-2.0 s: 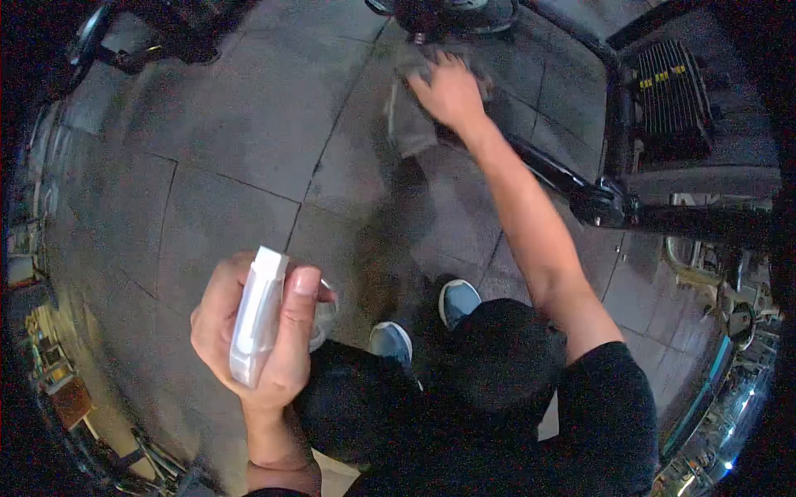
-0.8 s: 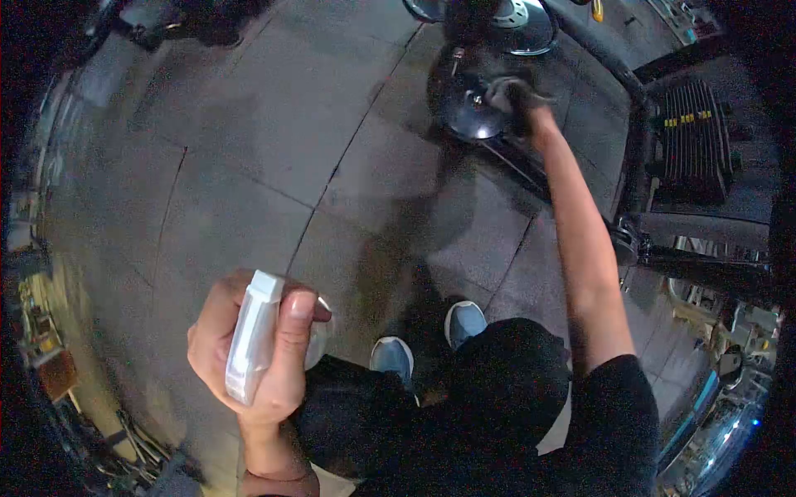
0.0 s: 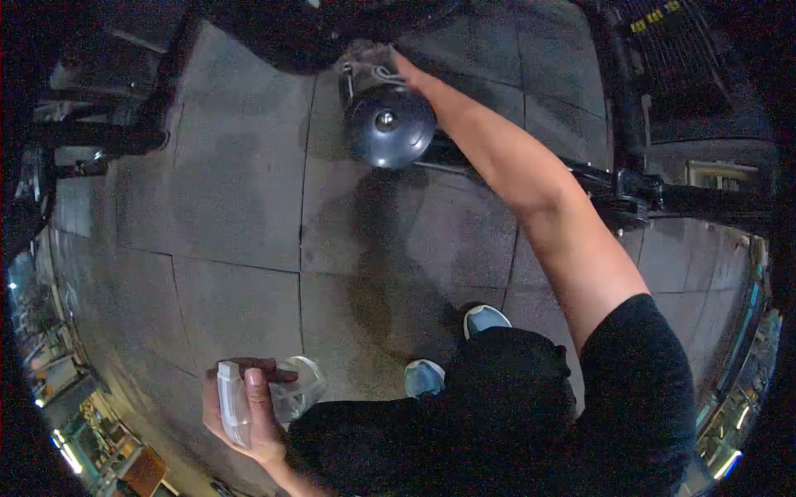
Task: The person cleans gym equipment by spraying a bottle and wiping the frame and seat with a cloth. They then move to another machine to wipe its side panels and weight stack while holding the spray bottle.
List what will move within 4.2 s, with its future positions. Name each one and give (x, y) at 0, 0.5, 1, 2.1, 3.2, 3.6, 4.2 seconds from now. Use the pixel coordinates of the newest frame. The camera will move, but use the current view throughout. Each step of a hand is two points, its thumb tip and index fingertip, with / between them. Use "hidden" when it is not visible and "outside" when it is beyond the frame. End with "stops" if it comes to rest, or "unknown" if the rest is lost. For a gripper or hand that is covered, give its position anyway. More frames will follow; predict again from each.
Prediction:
clear spray bottle with white trigger: (271, 393) (271, 411) (265, 350) (210, 200) (453, 96) (449, 108) (215, 252)
gray cleaning cloth: (371, 65) (376, 62) (418, 86) (522, 167) (537, 32) (533, 31) (424, 7)
left hand: (246, 368)/(248, 366) (249, 393)/(251, 388) (249, 305)/(253, 311) (208, 132)/(218, 137) (447, 2)/(433, 22) (439, 20)/(423, 42) (270, 177)/(253, 206)
right hand: (373, 50)/(357, 63) (365, 49)/(354, 61) (396, 99)/(396, 92) (599, 152)/(574, 130) (554, 9)/(547, 2) (547, 12)/(542, 10) outside

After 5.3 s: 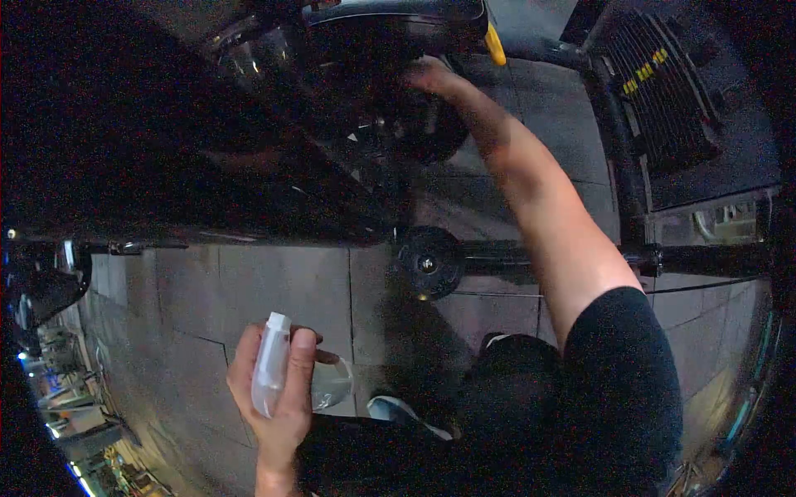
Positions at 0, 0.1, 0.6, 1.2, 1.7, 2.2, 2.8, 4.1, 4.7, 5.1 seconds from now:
clear spray bottle with white trigger: (303, 373) (298, 373) (300, 371) (321, 373) (308, 372) (301, 367) (321, 361) (224, 395) (240, 273) (276, 234)
gray cleaning cloth: (420, 99) (425, 113) (438, 105) (447, 140) (429, 138) (426, 86) (454, 140) (463, 250) (339, 268) (358, 267)
left hand: (306, 336)/(292, 337) (304, 337)/(291, 337) (307, 336)/(294, 333) (314, 334)/(306, 340) (306, 331)/(300, 338) (288, 325)/(288, 337) (319, 321)/(313, 326) (215, 373)/(218, 364) (246, 230)/(249, 229) (297, 195)/(295, 185)
right hand: (409, 75)/(400, 63) (420, 98)/(411, 79) (424, 87)/(424, 79) (437, 171)/(434, 130) (412, 122)/(419, 87) (414, 81)/(409, 61) (448, 155)/(455, 114) (480, 278)/(499, 237) (365, 247)/(352, 239) (385, 251)/(370, 241)

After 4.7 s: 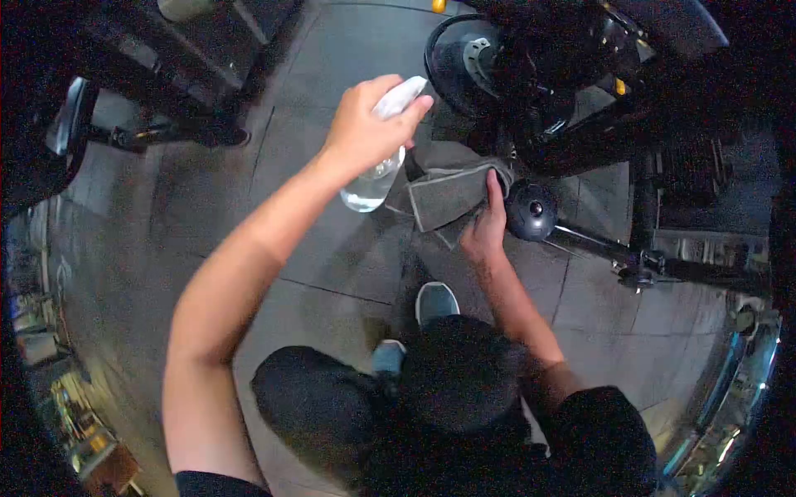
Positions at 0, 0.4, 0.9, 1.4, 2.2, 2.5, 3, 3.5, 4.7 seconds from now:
clear spray bottle with white trigger: (379, 152) (403, 133) (265, 141) (194, 202) (186, 182) (205, 175) (192, 180) (181, 189) (189, 179)
gray cleaning cloth: (450, 189) (471, 193) (471, 109) (452, 43) (454, 99) (450, 50) (462, 56) (478, 101) (437, 44)
left hand: (431, 105)/(414, 108) (458, 103)/(440, 96) (307, 104)/(297, 112) (219, 180)/(219, 185) (199, 158)/(201, 168) (224, 154)/(222, 162) (202, 157)/(205, 172) (192, 165)/(193, 177) (209, 158)/(207, 169)
right hand: (493, 175)/(471, 166) (511, 184)/(486, 174) (446, 120)/(485, 91) (427, 36)/(453, 22) (432, 132)/(445, 91) (452, 47)/(466, 30) (465, 40)/(483, 40) (465, 117)/(493, 93) (427, 35)/(448, 13)

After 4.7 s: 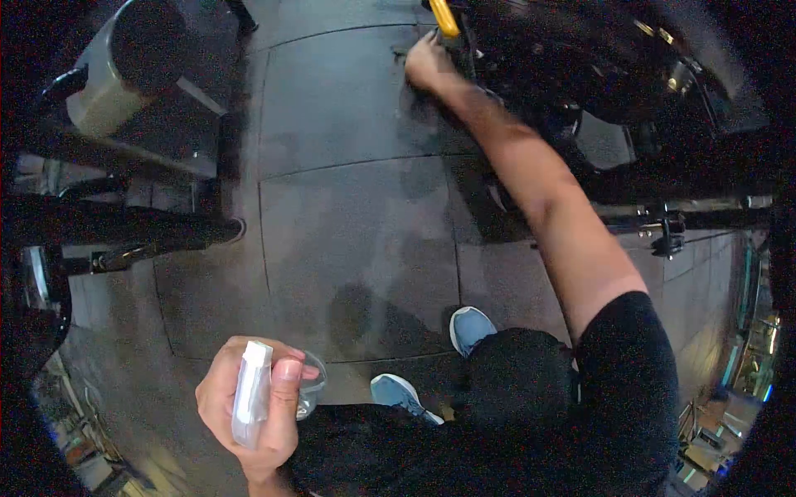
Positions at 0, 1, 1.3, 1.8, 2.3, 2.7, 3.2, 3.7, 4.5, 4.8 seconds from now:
clear spray bottle with white trigger: (276, 389) (278, 419) (281, 401) (251, 389) (279, 411) (284, 431) (301, 434) (287, 448) (340, 432) (354, 346)
gray cleaning cloth: (429, 68) (483, 143) (432, 68) (444, 69) (455, 70) (502, 147) (458, 120) (544, 183) (499, 280) (557, 230)
left hand: (287, 354)/(285, 361) (293, 394)/(284, 394) (297, 374)/(288, 376) (254, 361)/(259, 366) (283, 386)/(280, 382) (282, 403)/(282, 398) (304, 404)/(301, 400) (297, 418)/(291, 411) (354, 405)/(342, 404) (377, 305)/(354, 323)
right hand: (416, 61)/(431, 30) (471, 148)/(473, 102) (415, 55)/(427, 31) (470, 34)/(479, 28) (435, 72)/(451, 46) (495, 161)/(510, 131) (439, 115)/(451, 87) (550, 158)/(566, 129) (525, 266)/(532, 247) (608, 253)/(590, 232)

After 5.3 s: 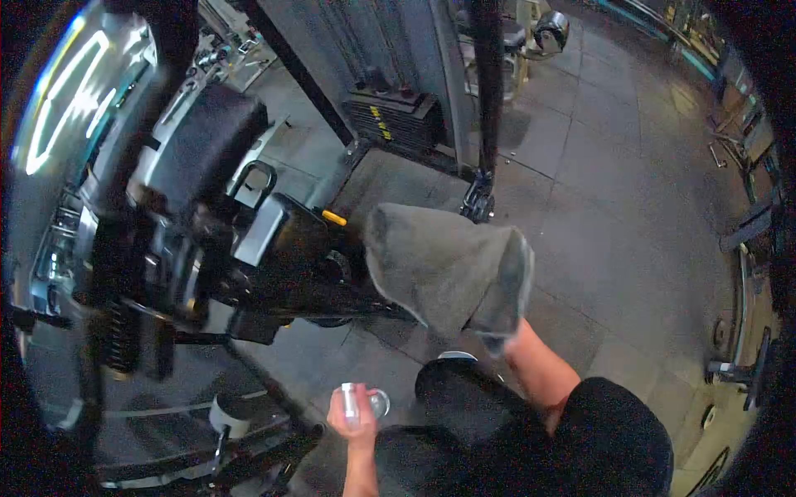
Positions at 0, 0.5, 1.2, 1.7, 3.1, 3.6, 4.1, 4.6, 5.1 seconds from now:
clear spray bottle with white trigger: (362, 403) outside hidden hidden outside outside outside outside (599, 79)
left hand: (358, 387)/(358, 391) (566, 469)/(557, 481) unknown

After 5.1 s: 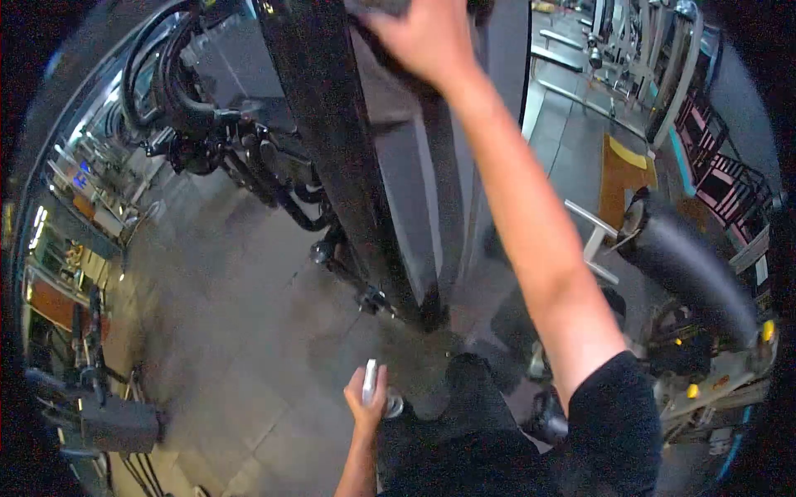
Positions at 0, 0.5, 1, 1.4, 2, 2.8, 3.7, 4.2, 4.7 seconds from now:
clear spray bottle with white trigger: (382, 393) (393, 382) (372, 402) (375, 391) (375, 405) (383, 396) (382, 403) (379, 377) (392, 389)
gray cleaning cloth: (398, 62) (440, 195) (437, 130) (441, 82) (446, 214) (440, 237) (444, 203) (446, 78) (438, 248)
left hand: (382, 370)/(378, 381) (395, 362)/(392, 368) (364, 383)/(359, 383) (367, 371)/(367, 380) (365, 386)/(365, 391) (376, 377)/(377, 380) (376, 385)/(375, 390) (374, 355)/(374, 363) (388, 374)/(387, 377)
right hand: (379, 2)/outside (412, 195)/(461, 167) (395, 124)/(452, 80) (433, 67)/(454, 30) (421, 220)/(449, 191) (417, 241)/(452, 222) (410, 211)/(459, 167) (427, 32)/outside (443, 222)/(442, 214)

